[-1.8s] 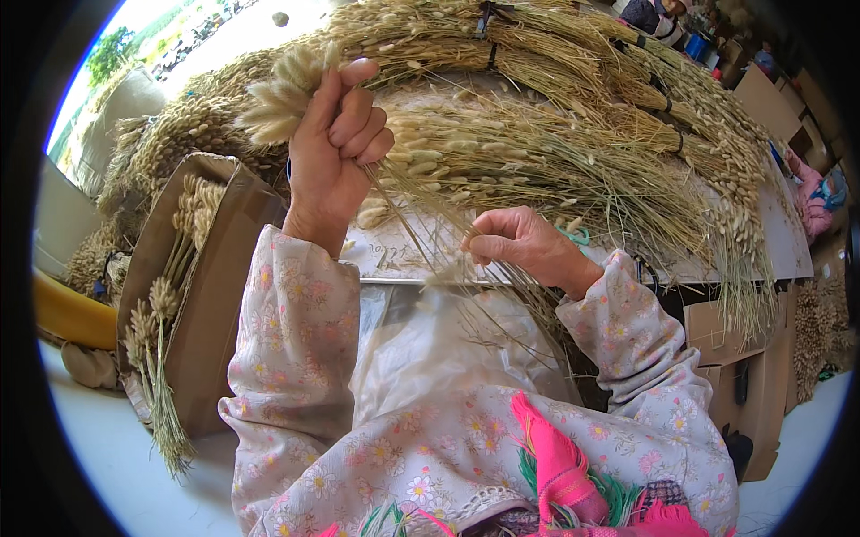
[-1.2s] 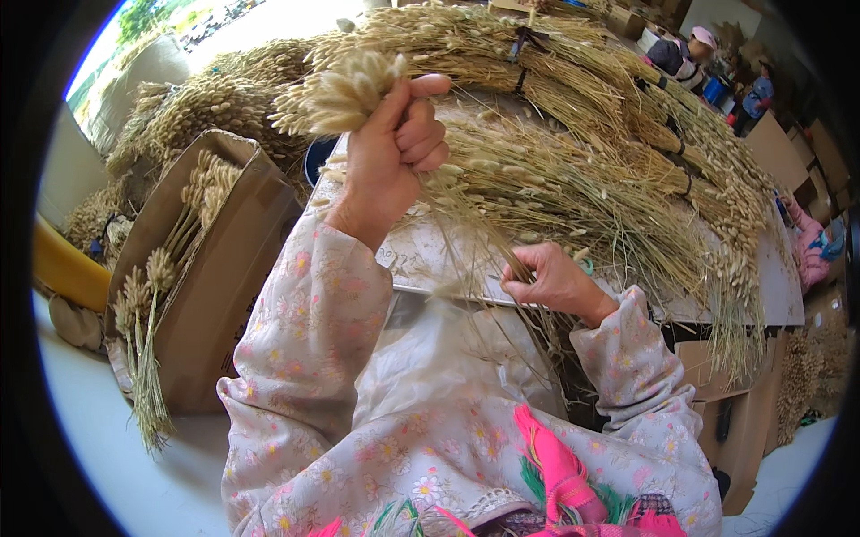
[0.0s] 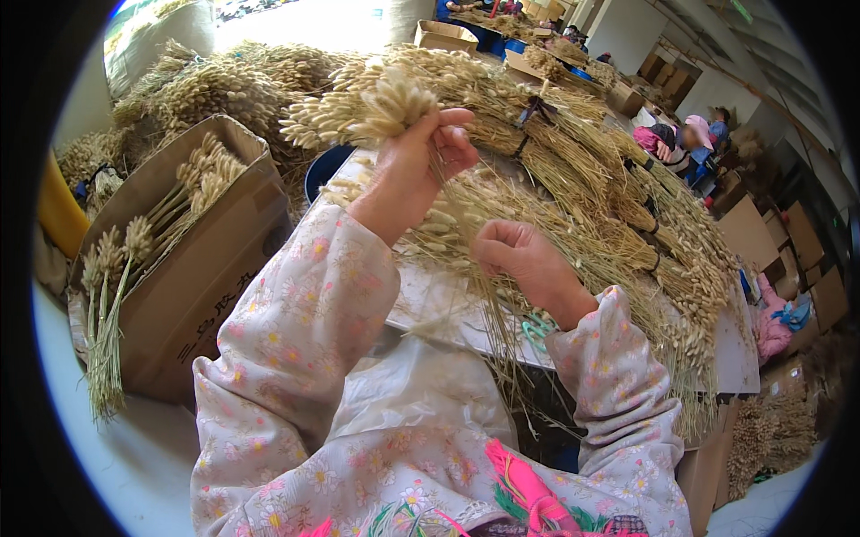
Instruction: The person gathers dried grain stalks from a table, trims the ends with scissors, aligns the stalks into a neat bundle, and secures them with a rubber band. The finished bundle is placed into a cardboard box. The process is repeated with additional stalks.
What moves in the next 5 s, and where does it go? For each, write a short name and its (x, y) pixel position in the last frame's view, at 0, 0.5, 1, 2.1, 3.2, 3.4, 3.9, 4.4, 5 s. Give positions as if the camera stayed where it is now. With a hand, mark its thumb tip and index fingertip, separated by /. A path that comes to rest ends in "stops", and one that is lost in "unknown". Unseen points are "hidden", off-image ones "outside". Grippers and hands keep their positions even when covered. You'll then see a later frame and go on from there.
small bunch of dried bunny-tail grass: (441, 181) (419, 180) (392, 173) (385, 255) (464, 311) (459, 318) (473, 366) (505, 369) (512, 354)
left hand: (436, 110)/(468, 116) (401, 103)/(431, 103) (357, 89)/(387, 89) (337, 172)/(351, 171) (507, 316)/(512, 325) (507, 345)/(515, 322) (499, 374)/(518, 339) (517, 352)/(531, 351) (531, 366)/(541, 351)
right hand: (473, 244)/(476, 256) (481, 234)/(481, 252) (518, 312)/(508, 331) (499, 395)/(504, 398) (505, 386)/(514, 345) (474, 376)/(468, 367) (478, 382)/(479, 366) (561, 342)/(557, 330) (528, 365)/(531, 357)

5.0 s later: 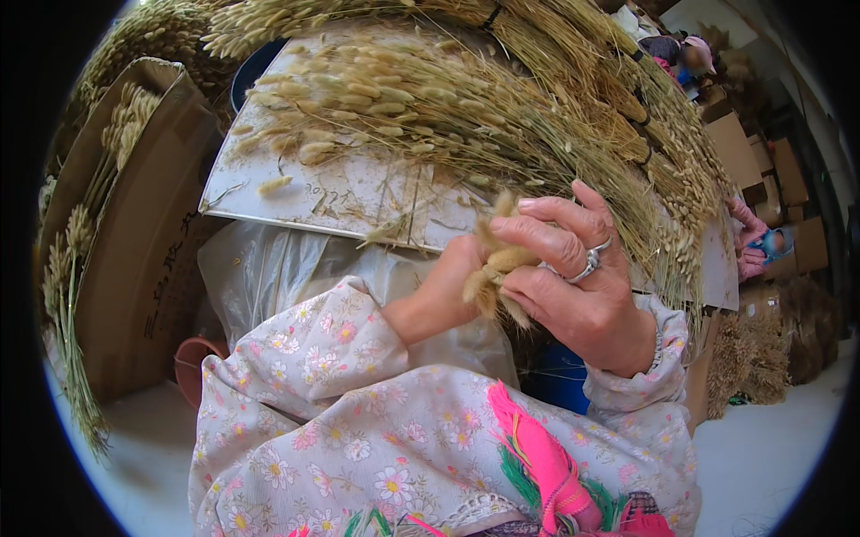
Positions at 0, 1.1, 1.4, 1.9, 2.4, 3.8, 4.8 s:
small bunch of dried bunny-tail grass: (500, 268) (496, 286) (495, 290) (473, 324) (455, 259) (461, 255) (455, 270)
left hand: (524, 281)/(535, 261) (526, 292)/(545, 250) (522, 283)/(540, 274) (514, 324)/(539, 288) (516, 289)/(516, 283) (514, 299)/(516, 277) (501, 311)/(518, 260)
right hand: (524, 287)/(531, 280) (469, 317)/(461, 272) (646, 319)/(586, 192) (498, 353)/(461, 268) (559, 291)/(573, 260) (523, 239)/(529, 231) (501, 315)/(497, 298)

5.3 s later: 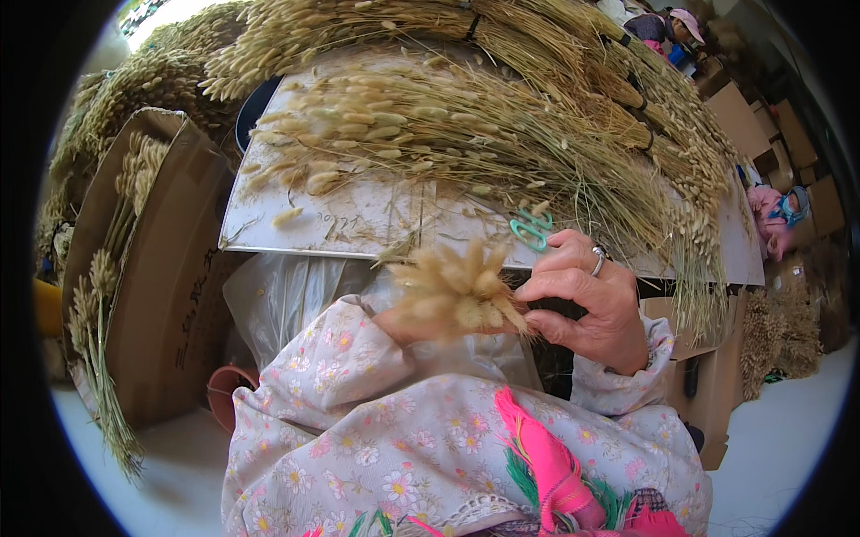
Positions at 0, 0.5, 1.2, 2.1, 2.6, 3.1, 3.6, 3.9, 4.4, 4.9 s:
small bunch of dried bunny-tail grass: (460, 291) (459, 315) (462, 323) (476, 300) (483, 290) (491, 299) (498, 299) (494, 309) (419, 274) (342, 238)
left hand: (468, 319)/(478, 297) (468, 307)/(487, 289) (464, 322)/(482, 303) (512, 339)/(533, 313) (507, 293)/(501, 279) (509, 301)/(509, 291) (520, 300)/(518, 295) (522, 306)/(526, 289) (483, 287)/(495, 291) (328, 194)/(368, 232)
right hand: (523, 317)/(529, 294) (510, 315)/(519, 299) (499, 358)/(489, 273) (499, 309)/(500, 294) (467, 342)/(494, 273) (481, 310)/(499, 291) (487, 306)/(516, 296) (492, 316)/(495, 302) (472, 335)/(451, 312) (427, 305)/(423, 268)

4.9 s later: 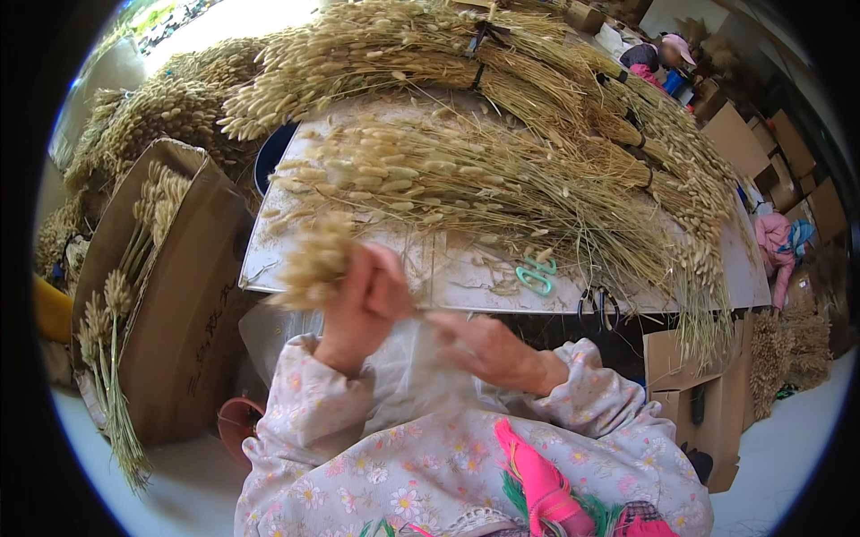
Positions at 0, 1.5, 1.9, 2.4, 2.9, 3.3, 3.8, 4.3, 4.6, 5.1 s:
small bunch of dried bunny-tail grass: (363, 289) (357, 300) (337, 299) (344, 302) (349, 300) (348, 299) (329, 292) (338, 296) (353, 303) (382, 315)
left hand: (351, 250)/(387, 285) (354, 262)/(367, 262) (328, 256)/(339, 242) (332, 261)/(348, 258) (326, 257)/(340, 255) (342, 258)/(357, 256) (348, 282)/(380, 275) (365, 273)/(400, 277) (338, 268)/(372, 258) (341, 269)/(362, 295)
right hand: (439, 349)/(435, 315) (522, 160)/(524, 152) (467, 265)/(460, 256) (449, 291)/(456, 284) (583, 267)/(585, 265) (508, 310)/(498, 278) (474, 332)/(471, 328) (478, 335)/(474, 329) (470, 331)/(472, 325) (579, 221)/(585, 216)

